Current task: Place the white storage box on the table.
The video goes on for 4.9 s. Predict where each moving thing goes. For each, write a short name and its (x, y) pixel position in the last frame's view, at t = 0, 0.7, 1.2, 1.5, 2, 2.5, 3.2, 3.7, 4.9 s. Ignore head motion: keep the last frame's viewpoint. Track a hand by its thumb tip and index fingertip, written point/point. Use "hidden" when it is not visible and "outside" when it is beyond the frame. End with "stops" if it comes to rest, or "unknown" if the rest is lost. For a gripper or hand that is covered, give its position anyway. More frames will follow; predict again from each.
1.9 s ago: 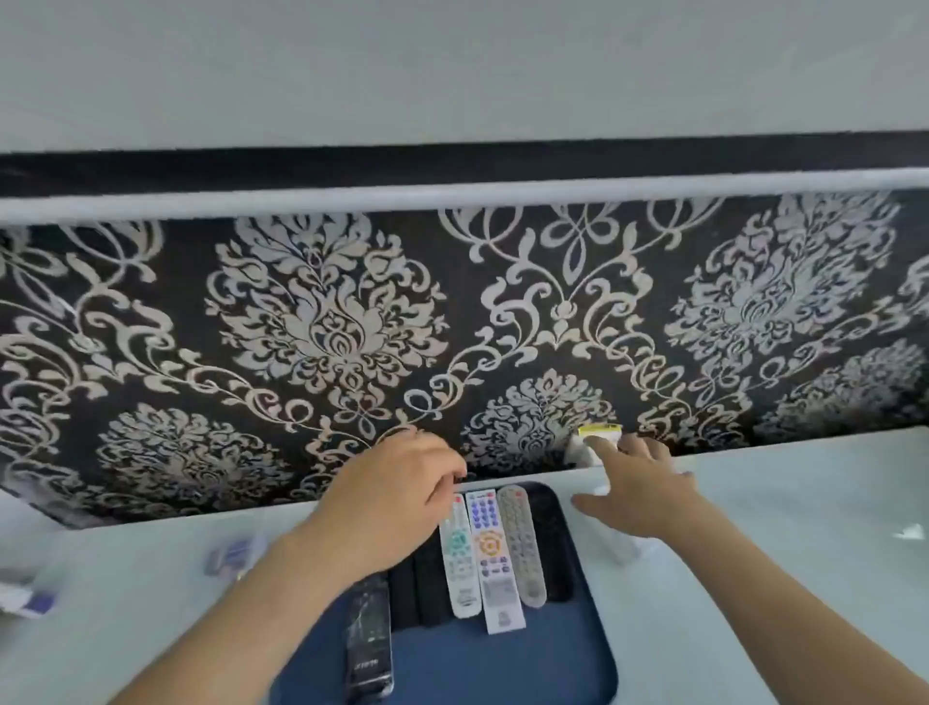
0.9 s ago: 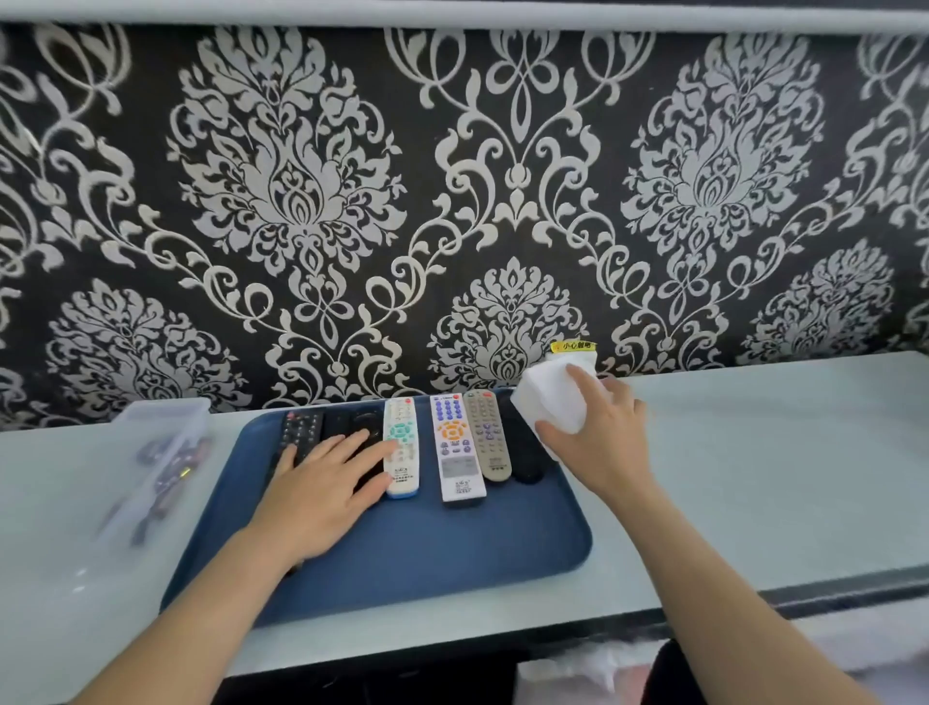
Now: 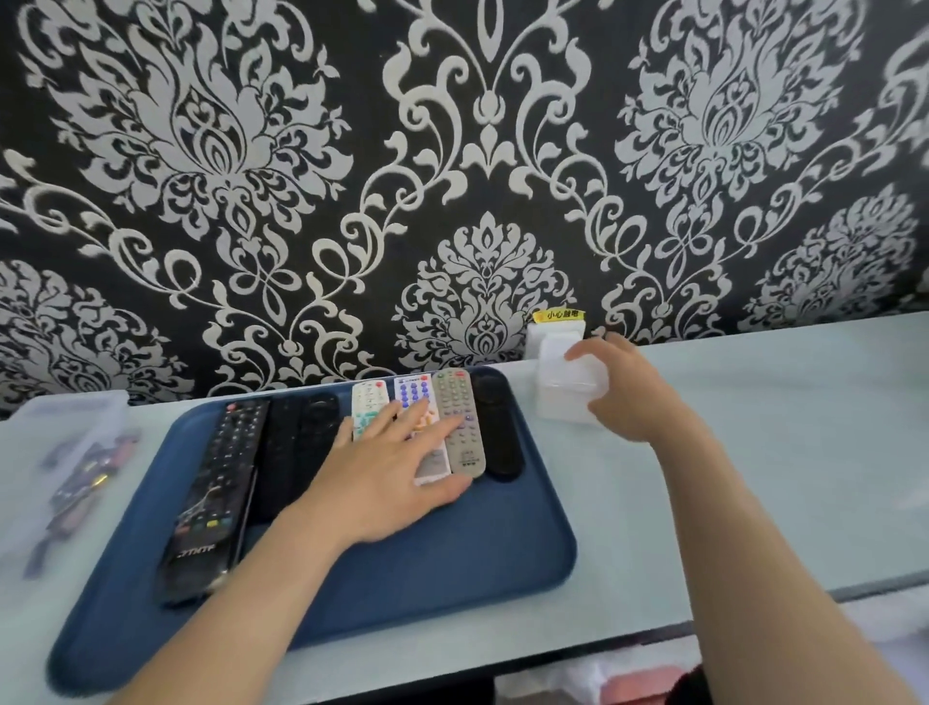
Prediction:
slim black remote control: (498, 423) (498, 423) (444, 398) (435, 387) (367, 406) (380, 402) (403, 397) (445, 388) (428, 399)
left hand: (474, 476)/(458, 408) (451, 467)/(447, 407) (314, 461)/(307, 411) (345, 471)/(350, 406) (349, 389)/(376, 368) (380, 402)/(391, 390) (402, 434)/(409, 420) (436, 463)/(429, 410) (426, 468)/(418, 443)
right hand: (601, 400)/(565, 355) (458, 451)/(456, 418) (453, 457)/(420, 399) (457, 419)/(441, 375) (378, 391)/(343, 386) (376, 383)/(349, 406) (405, 372)/(372, 384) (464, 338)/(419, 358) (433, 349)/(387, 379)

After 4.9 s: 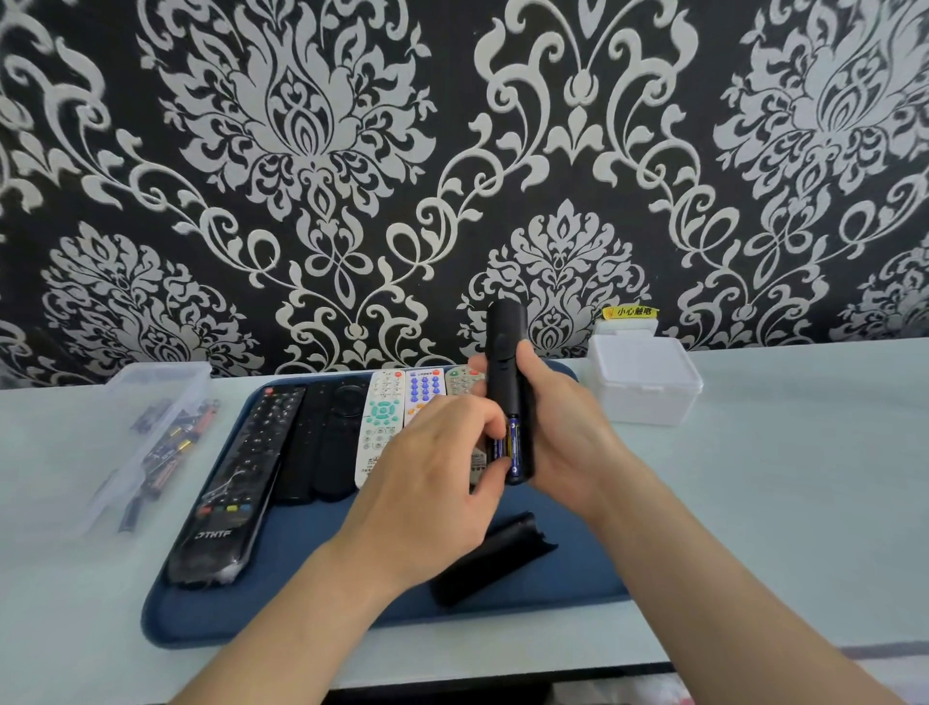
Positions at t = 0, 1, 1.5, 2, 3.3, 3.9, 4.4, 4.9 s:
slim black remote control: (508, 390) (505, 399) (505, 438) (507, 441) (502, 434) (505, 446) (540, 459) (540, 459)
pair of purple and yellow batteries: (508, 448) (508, 456) (552, 477) (510, 378) (496, 376) (506, 393) (454, 406) hidden
left hand: (503, 460)/(500, 433) (512, 438)/(478, 409) (444, 382)/(473, 334) (497, 418)/(493, 452) (504, 396)/(494, 358) (518, 396)/(518, 371) (466, 366)/(478, 372) (638, 390)/(624, 337)
right hand: (513, 338)/(462, 367) (512, 344)/(458, 380) (471, 430)/(465, 436) (500, 362)/(477, 346) (502, 361)/(467, 355) (523, 383)/(481, 358) (533, 398)/(528, 351) (636, 431)/(647, 343)

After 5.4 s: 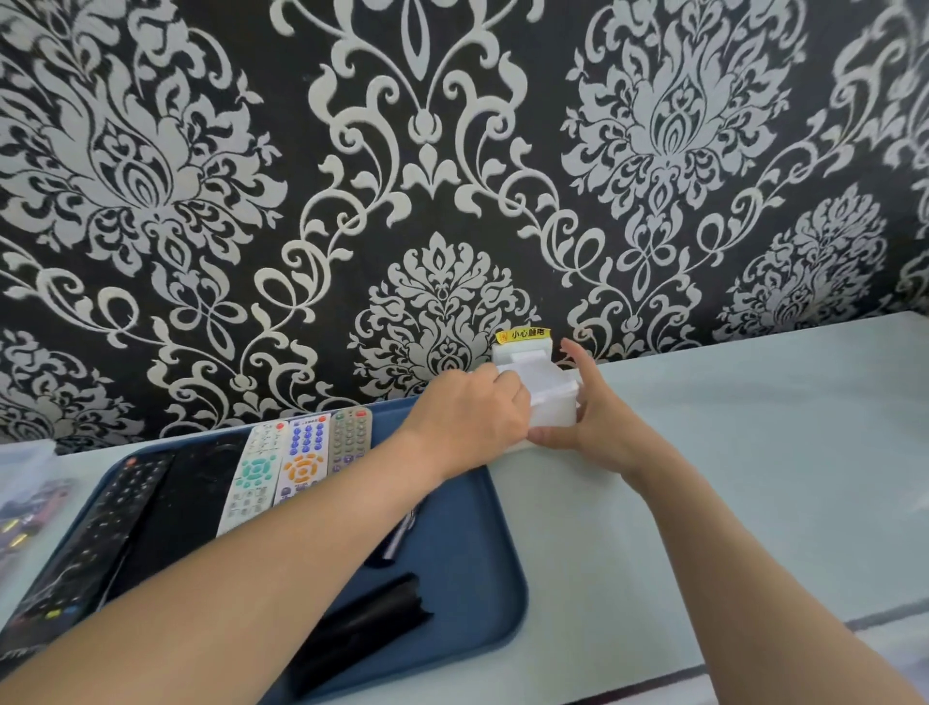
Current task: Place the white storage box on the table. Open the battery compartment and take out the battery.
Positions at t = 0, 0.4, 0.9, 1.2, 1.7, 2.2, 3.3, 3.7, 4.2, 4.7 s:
white storage box: (549, 395) (517, 405) (536, 426) (524, 417) (499, 423) stops
slim black remote control: (396, 536) (396, 536) (396, 536) (396, 536) (390, 519) (427, 467) stops
clear plastic battery case: (23, 501) (23, 501) (23, 501) (23, 501) (23, 501) outside outside outside outside outside
left hand: (489, 415)/(487, 418) (503, 303)/(494, 310) (506, 378)/(543, 350) (368, 462)/(399, 468) (332, 551)/(332, 531) (6, 549)/outside outside outside outside outside
right hand: (530, 443)/(559, 345) (527, 453)/(556, 337) (538, 469)/(561, 363) (511, 446)/(530, 335) (362, 515)/(375, 493) (194, 495)/(172, 502) outside outside/(13, 462) (2, 485)/outside outside

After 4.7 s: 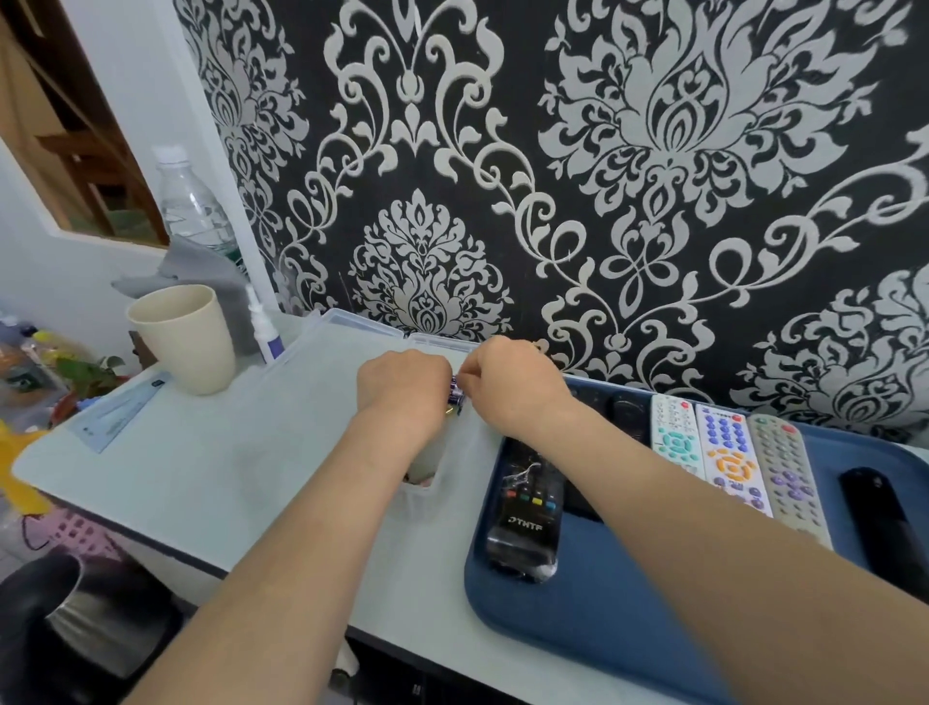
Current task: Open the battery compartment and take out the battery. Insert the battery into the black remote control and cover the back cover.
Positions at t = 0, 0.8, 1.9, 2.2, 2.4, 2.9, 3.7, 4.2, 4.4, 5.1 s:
slim black remote control: (885, 529) (885, 529) (868, 571) outside outside (918, 506) outside (924, 522) (909, 520) (921, 545)
black and gold battery: hidden (466, 340) (834, 444) (818, 444) (874, 443) (915, 411) outside outside outside (890, 443)
black and gold battery: hidden hidden (791, 422) (765, 417) (814, 410) (796, 392) (873, 462) (854, 460) (846, 444) hidden
left hand: (425, 387)/(429, 379) (472, 327)/(474, 324) (847, 427)/(842, 421) (819, 420)/(829, 399) (871, 422)/(884, 401) (912, 386)/(905, 366) outside outside outside (917, 483)/(918, 405)
right hand: (463, 372)/(465, 395) (472, 281)/(439, 316) (836, 537)/(883, 514) (897, 476)/(921, 464) (887, 467)/(886, 454) (913, 423)/(844, 439) outside/(887, 477) outside/(875, 482) outside/(831, 477) (912, 449)/(842, 489)

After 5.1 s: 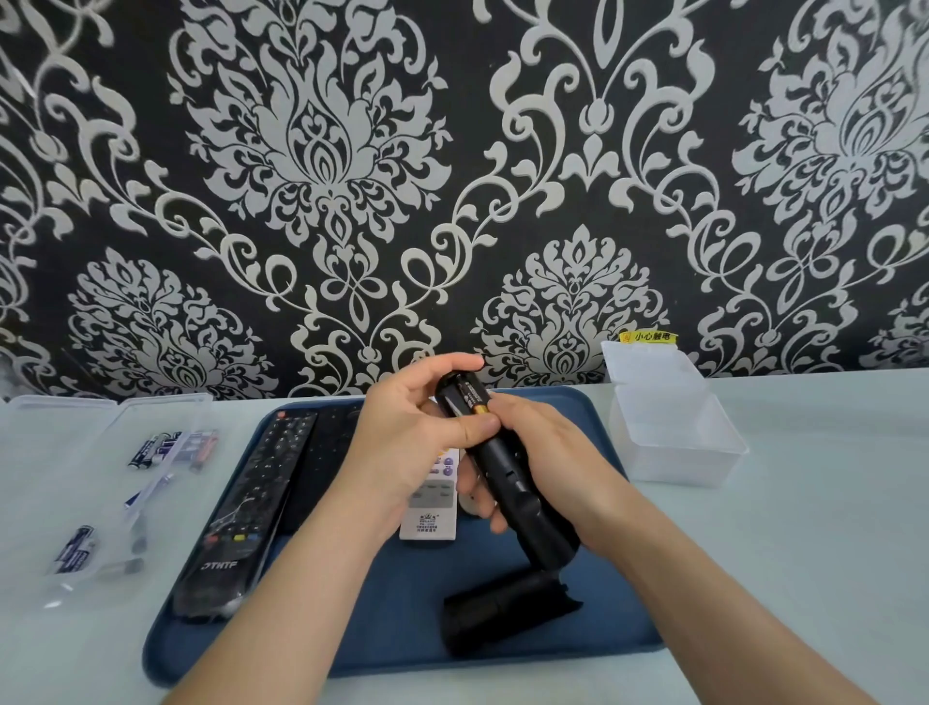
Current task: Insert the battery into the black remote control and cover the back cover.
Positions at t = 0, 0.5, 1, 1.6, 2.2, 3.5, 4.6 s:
slim black remote control: (508, 471) (505, 482) (518, 463) (497, 479) (516, 468) (518, 439) (516, 429)
black battery cover: (508, 609) (508, 609) (508, 609) (508, 609) (508, 609) (427, 401) (480, 443)
black and gold battery: (473, 398) (472, 411) (507, 384) (481, 409) (497, 379) (464, 417) hidden
black and gold battery: hidden hidden (436, 370) (454, 382) (485, 385) (461, 428) hidden
left hand: (493, 424)/(484, 364) (469, 381)/(481, 368) (439, 379)/(447, 352) (471, 367)/(456, 358) (476, 375)/(480, 350) (414, 365)/(445, 357) (526, 460)/(486, 414)
right hand: (486, 399)/(453, 445) (483, 418)/(463, 447) (506, 397)/(487, 419) (487, 392)/(455, 445) (487, 387)/(476, 413) (526, 443)/(509, 416) (519, 376)/(512, 395)

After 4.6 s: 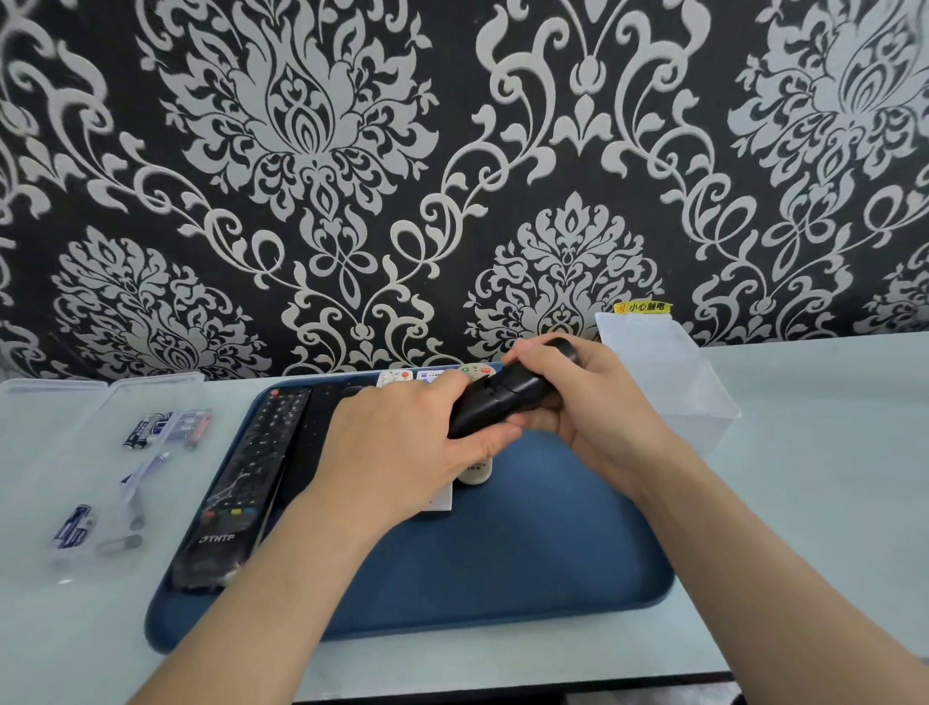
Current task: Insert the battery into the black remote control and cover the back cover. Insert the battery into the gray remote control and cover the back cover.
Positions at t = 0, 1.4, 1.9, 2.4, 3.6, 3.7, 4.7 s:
slim black remote control: (505, 392) (522, 426) (544, 399) (567, 403) (447, 432) stops
black battery cover: (472, 411) (518, 465) hidden hidden hidden hidden hidden
gray remote control: (476, 465) (476, 465) (476, 465) (476, 465) (476, 465) (476, 465) (426, 426)
left hand: (518, 427)/(478, 384) (495, 513)/(537, 408) (564, 458)/(541, 450) (564, 476)/(539, 454) (264, 396)/(285, 379) (161, 405)/(191, 386) (147, 359)/(159, 363)
right hand: (510, 344)/(504, 364) (559, 320)/(526, 358) (524, 401)/(531, 325) (558, 420)/(551, 411) (340, 412)/(314, 395) (257, 416)/(227, 404) (452, 413)/(455, 395)

